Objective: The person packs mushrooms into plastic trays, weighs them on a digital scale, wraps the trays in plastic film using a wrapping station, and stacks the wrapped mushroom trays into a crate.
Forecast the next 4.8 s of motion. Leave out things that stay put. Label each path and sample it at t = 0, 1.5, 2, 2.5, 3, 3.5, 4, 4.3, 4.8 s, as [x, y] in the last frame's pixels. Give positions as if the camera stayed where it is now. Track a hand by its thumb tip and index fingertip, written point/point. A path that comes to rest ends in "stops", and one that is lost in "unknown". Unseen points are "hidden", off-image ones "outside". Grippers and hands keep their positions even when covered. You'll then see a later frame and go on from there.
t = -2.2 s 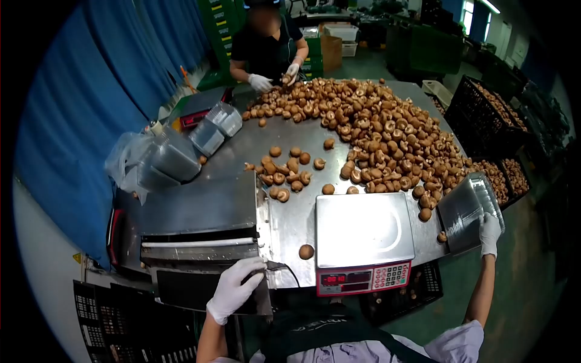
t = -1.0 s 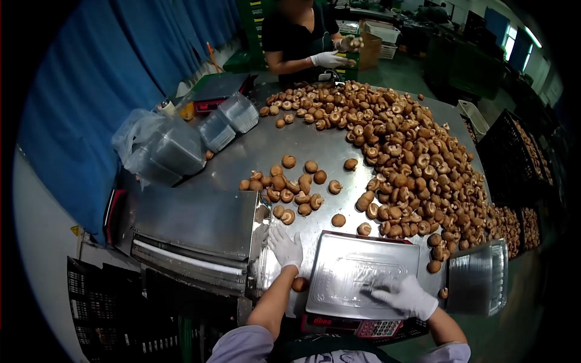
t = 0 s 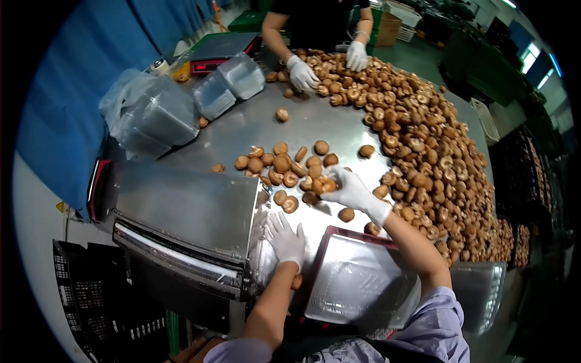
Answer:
handful of brown mushrooms: hidden [294, 180] [299, 212] [298, 212] [378, 287] [375, 293] stops
round brown mushroom: hidden hidden hidden hidden [346, 218] [346, 218] [351, 213] [343, 207] [376, 288]
left hand: [299, 225]/[278, 213] [299, 226]/[277, 213] [314, 230]/[272, 210] [312, 229]/[267, 207] [363, 309]/[373, 283] [330, 231]/[307, 203] [353, 228]/[359, 191] [341, 218]/[349, 196] [361, 304]/[384, 289]
right hand: [322, 196]/[325, 176] [302, 157]/[313, 138] [284, 202]/[284, 183] [290, 207]/[289, 187] [375, 290]/[393, 267] [404, 306]/[419, 294] [405, 309]/[419, 298] [410, 313]/[423, 303] [412, 315]/[422, 305]

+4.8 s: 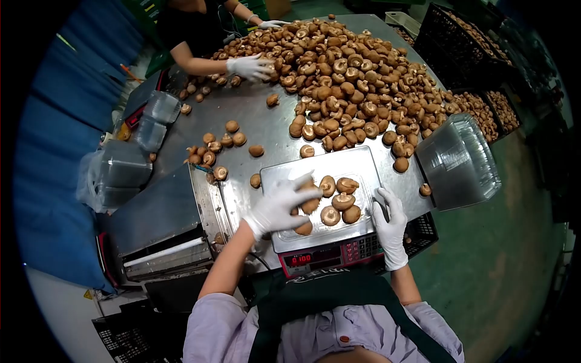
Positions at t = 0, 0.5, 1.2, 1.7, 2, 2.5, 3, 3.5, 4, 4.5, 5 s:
clear plastic tray: [322, 204] [322, 204] [322, 204] [322, 204] [322, 204] [322, 204] [322, 204] [322, 204] [319, 203] [221, 203] [147, 216]
handful of brown mushrooms: [333, 201] [333, 201] [333, 201] [333, 201] [333, 201] [333, 201] [333, 201] [333, 201] [321, 206] [218, 208] [144, 219]
round brown mushroom: [308, 192] [314, 209] [315, 199] [315, 199] [314, 198] [345, 184] [325, 198] [327, 194] [322, 196] [217, 194] [140, 211]
oval brown mushroom: hidden hidden [264, 231] [249, 211] [285, 206] [282, 205] [284, 204] [286, 203] [284, 200] [184, 198] [128, 216]
left hand: [306, 216]/[318, 190] [301, 211]/[304, 193] [263, 235]/[253, 213] [260, 218]/[243, 201] [295, 220]/[278, 191] [290, 218]/[274, 189] [315, 224]/[311, 197] [245, 211]/[241, 200] [278, 219]/[277, 212] [176, 220]/[176, 211] [131, 226]/[131, 221]
right hand: [376, 206]/[380, 191] [377, 214]/[379, 201] [371, 215]/[373, 201] [358, 212]/[360, 195] [325, 210]/[310, 195] [344, 197]/[350, 173] [333, 211]/[332, 192] [388, 194]/[389, 181] [367, 192]/[369, 192] [271, 189]/[281, 186] [161, 209]/[169, 208]

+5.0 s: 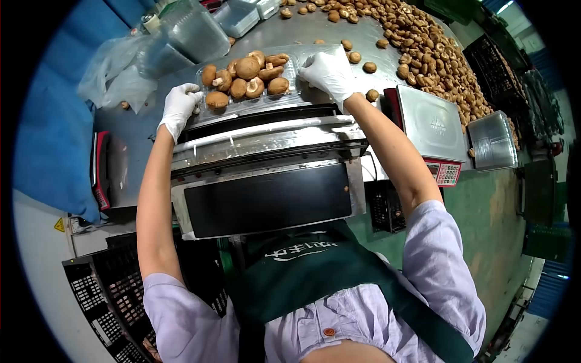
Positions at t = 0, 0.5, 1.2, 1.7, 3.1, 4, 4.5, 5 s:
clear plastic tray: [247, 82] [245, 88] [244, 87] [244, 87] [249, 93] [290, 225] [298, 249] [282, 247]
handful of brown mushrooms: [249, 81] [247, 88] [247, 88] [247, 88] [250, 95] [293, 227] [301, 250] [285, 248]
round brown mushroom: [248, 68] [245, 76] [245, 77] [245, 77] [252, 84] [289, 215] hidden hidden
oval brown mushroom: [209, 75] [209, 83] [206, 83] [206, 83] [201, 88] [250, 226] hidden hidden
sheet of clear plastic film: hidden hidden [251, 141] [239, 155] [248, 97] [285, 215] [292, 238] [275, 246]
left hand: [202, 92]/[199, 90] [199, 103]/[198, 98] [183, 155]/[196, 148] [150, 192]/[146, 197] [186, 100]/[191, 116] [246, 242]/[249, 242] [275, 239]/[279, 250] [247, 218]/[251, 210]
right hand: [303, 70]/[306, 76] [306, 89]/[308, 89] [332, 137]/[310, 128] [373, 162]/[376, 167] [310, 76]/[310, 79] [340, 206]/[340, 209] [306, 212]/[298, 217] [240, 267]/[243, 263]

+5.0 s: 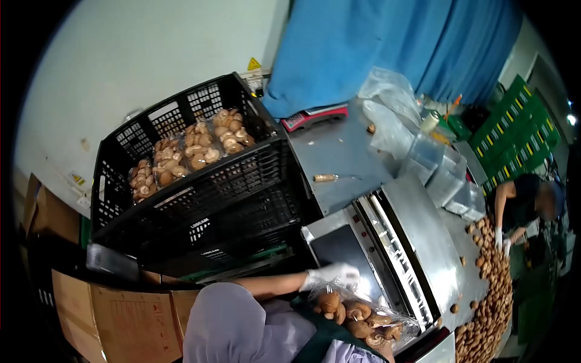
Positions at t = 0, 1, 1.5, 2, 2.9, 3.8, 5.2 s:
clear plastic tray: [359, 319] [131, 149] [139, 182] hidden hidden hidden hidden
handful of brown mushrooms: [359, 321] [130, 149] [139, 182] hidden hidden hidden hidden
sheet of clear plastic film: [363, 316] [131, 147] [138, 180] hidden hidden hidden hidden
left hand: [359, 286]/[359, 286] [113, 145]/[122, 152] [128, 175]/[125, 186] [269, 137]/[274, 130] outside outside outside
right hand: [373, 306]/[365, 304] [323, 262]/[315, 266] [317, 260]/[310, 266] [358, 285]/[352, 280] outside unknown

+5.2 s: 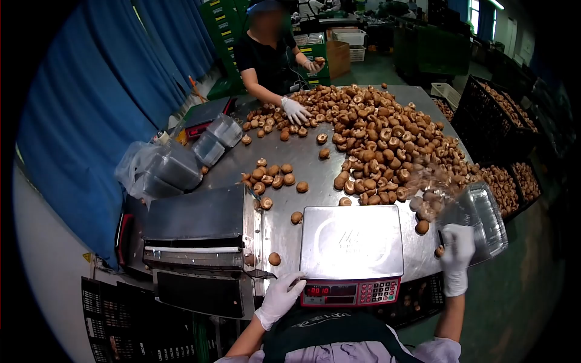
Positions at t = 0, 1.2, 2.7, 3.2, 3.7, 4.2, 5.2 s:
clear plastic tray: [436, 195] [354, 252] stops
small brown mushroom: [302, 187] [298, 186] [407, 224] [441, 292] hidden hidden hidden
round brown mushroom: hidden hidden [414, 200] [414, 200] [414, 200] [361, 175] hidden
left hand: [303, 283]/[303, 274] [293, 227]/[283, 217] stops
right hand: [448, 232]/[449, 230] [287, 186]/[286, 178] [396, 220]/[404, 216] [440, 288]/[446, 294] [407, 201]/[409, 199] [352, 181]/[363, 163] [329, 189]/[338, 177]

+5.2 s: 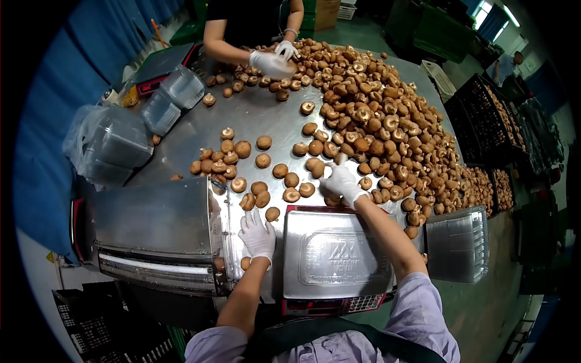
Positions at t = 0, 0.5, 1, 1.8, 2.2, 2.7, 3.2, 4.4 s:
brown shiitake mushroom: [319, 171] [320, 172] [318, 168] [310, 184] [313, 171] [305, 179] stops
right hand: [316, 181]/[326, 164] [325, 169]/[327, 161] [317, 172]/[319, 168] [309, 192]/[314, 167] [310, 178]/[311, 163] [316, 168]/[313, 156] [316, 157]/[321, 152] [325, 157]/[323, 145]

